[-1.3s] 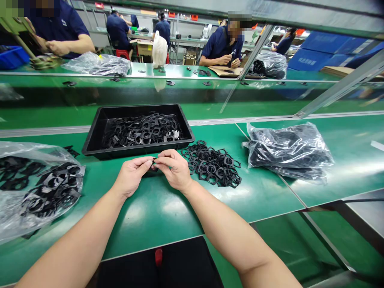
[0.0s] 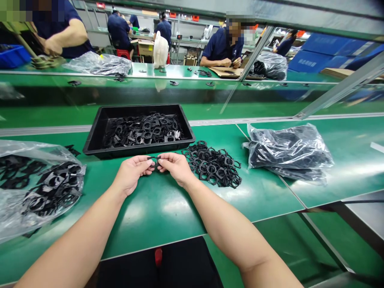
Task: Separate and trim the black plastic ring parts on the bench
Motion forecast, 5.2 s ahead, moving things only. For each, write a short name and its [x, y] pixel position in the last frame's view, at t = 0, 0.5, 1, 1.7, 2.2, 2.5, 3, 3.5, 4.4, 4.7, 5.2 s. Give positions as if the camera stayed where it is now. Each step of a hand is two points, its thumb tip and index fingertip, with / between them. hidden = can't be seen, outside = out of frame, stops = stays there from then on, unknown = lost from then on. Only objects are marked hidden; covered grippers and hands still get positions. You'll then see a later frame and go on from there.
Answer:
black plastic ring part: [155, 164] [153, 169] [112, 141] hidden hidden hidden hidden hidden hidden hidden hidden
black plastic ring part: hidden hidden hidden [62, 174] [110, 167] [151, 163] [150, 166] [147, 166] [149, 165] stops
thin black plastic ring: hidden hidden [176, 158] [173, 158] [174, 158] [166, 159] [153, 165] [151, 164] [152, 164] [154, 166] [154, 167]
left hand: [154, 161]/[152, 158] [156, 170]/[150, 169] [116, 139]/[106, 127] [69, 180]/[64, 167] [115, 166]/[115, 155] [157, 171]/[151, 156] [157, 172]/[154, 158] [156, 170]/[152, 158] [155, 169]/[151, 158] [156, 172]/[154, 160] [156, 172]/[154, 160]
right hand: [157, 160]/[158, 158] [156, 167]/[158, 167] [177, 158]/[177, 154] [174, 158]/[175, 153] [175, 159]/[175, 152] [166, 159]/[166, 157] [155, 162]/[156, 160] [156, 164]/[155, 161] [155, 166]/[156, 161] [156, 165]/[157, 158] [155, 166]/[156, 157]

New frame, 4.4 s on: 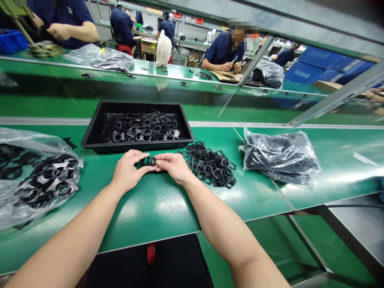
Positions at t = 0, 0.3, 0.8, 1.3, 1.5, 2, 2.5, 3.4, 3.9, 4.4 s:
left hand: [153, 166]/[150, 155] [155, 169]/[153, 157] [155, 169]/[153, 158] [156, 168]/[154, 157] [155, 167]/[153, 155] [155, 167]/[151, 156] [148, 157]/[149, 159] [147, 156]/[148, 157] [146, 155]/[146, 159] [149, 158]/[148, 160]

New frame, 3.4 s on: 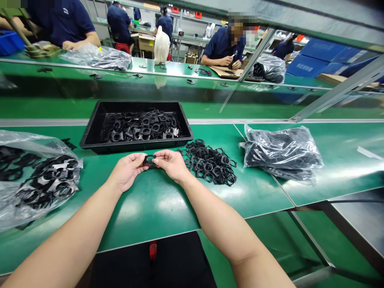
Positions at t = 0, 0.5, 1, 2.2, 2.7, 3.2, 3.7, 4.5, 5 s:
left hand: [146, 155]/[147, 156] [145, 155]/[146, 158] [148, 157]/[147, 159] [149, 159]/[154, 159] [153, 164]/[157, 162] [149, 161]/[153, 155] [148, 162]/[153, 156] [147, 156]/[154, 159] [148, 159]/[148, 153]

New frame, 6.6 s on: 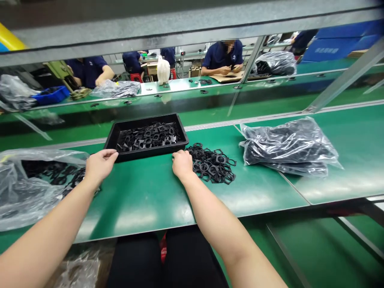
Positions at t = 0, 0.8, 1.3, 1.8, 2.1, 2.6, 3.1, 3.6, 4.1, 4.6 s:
black plastic ring part: hidden [98, 168] [141, 164] [153, 163] stops
thin black plastic ring: [174, 158] [163, 169] [158, 164] [156, 162] [153, 162] [155, 163] [155, 163] stops
right hand: [174, 158]/[173, 157] [160, 162]/[160, 163] [157, 161]/[159, 160] [155, 161]/[157, 159] [154, 162]/[155, 159] [155, 162]/[157, 157] [155, 161]/[156, 156] [153, 161]/[154, 157] stops

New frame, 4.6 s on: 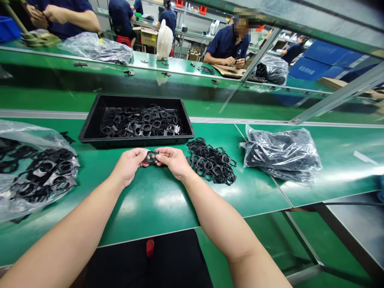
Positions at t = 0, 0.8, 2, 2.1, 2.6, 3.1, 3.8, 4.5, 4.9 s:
left hand: [151, 151]/[151, 154] [152, 152]/[156, 150] [152, 155]/[154, 147] [152, 155]/[154, 148] [152, 157]/[153, 149] [153, 156]/[156, 151] [154, 155]/[154, 148] stops
right hand: [154, 156]/[155, 151] [159, 149]/[160, 153] [158, 152]/[161, 149] [158, 154]/[160, 153] [157, 154]/[159, 155] [158, 152]/[158, 151] stops

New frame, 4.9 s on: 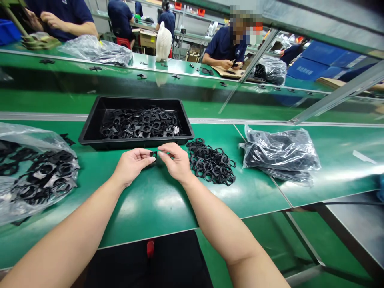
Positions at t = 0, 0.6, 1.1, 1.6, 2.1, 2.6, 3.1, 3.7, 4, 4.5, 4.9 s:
black plastic ring part: [154, 157] [154, 158] [154, 158] [154, 160] [155, 159] [154, 160] [155, 158] [153, 157] [151, 160] [116, 125] hidden
thin black plastic ring: [155, 156] [154, 158] [155, 157] [155, 159] [155, 158] [155, 159] [156, 158] [154, 156] [152, 159] [117, 125] hidden
left hand: [156, 159]/[153, 153] [155, 160]/[153, 155] [155, 160]/[154, 157] [156, 161]/[155, 157] [155, 160]/[154, 156] [155, 162]/[154, 157] [156, 161]/[156, 160] [152, 155]/[147, 146] [151, 158]/[147, 148] [117, 130]/[105, 119] [69, 165]/[59, 156]
right hand: [160, 153]/[157, 150] [157, 157]/[155, 158] [157, 158]/[156, 159] [159, 158]/[156, 160] [156, 158]/[157, 157] [159, 158]/[157, 161] [158, 153]/[159, 152] [156, 156]/[157, 153] [155, 158]/[157, 157] [171, 149]/[170, 144] [176, 155]/[174, 154]

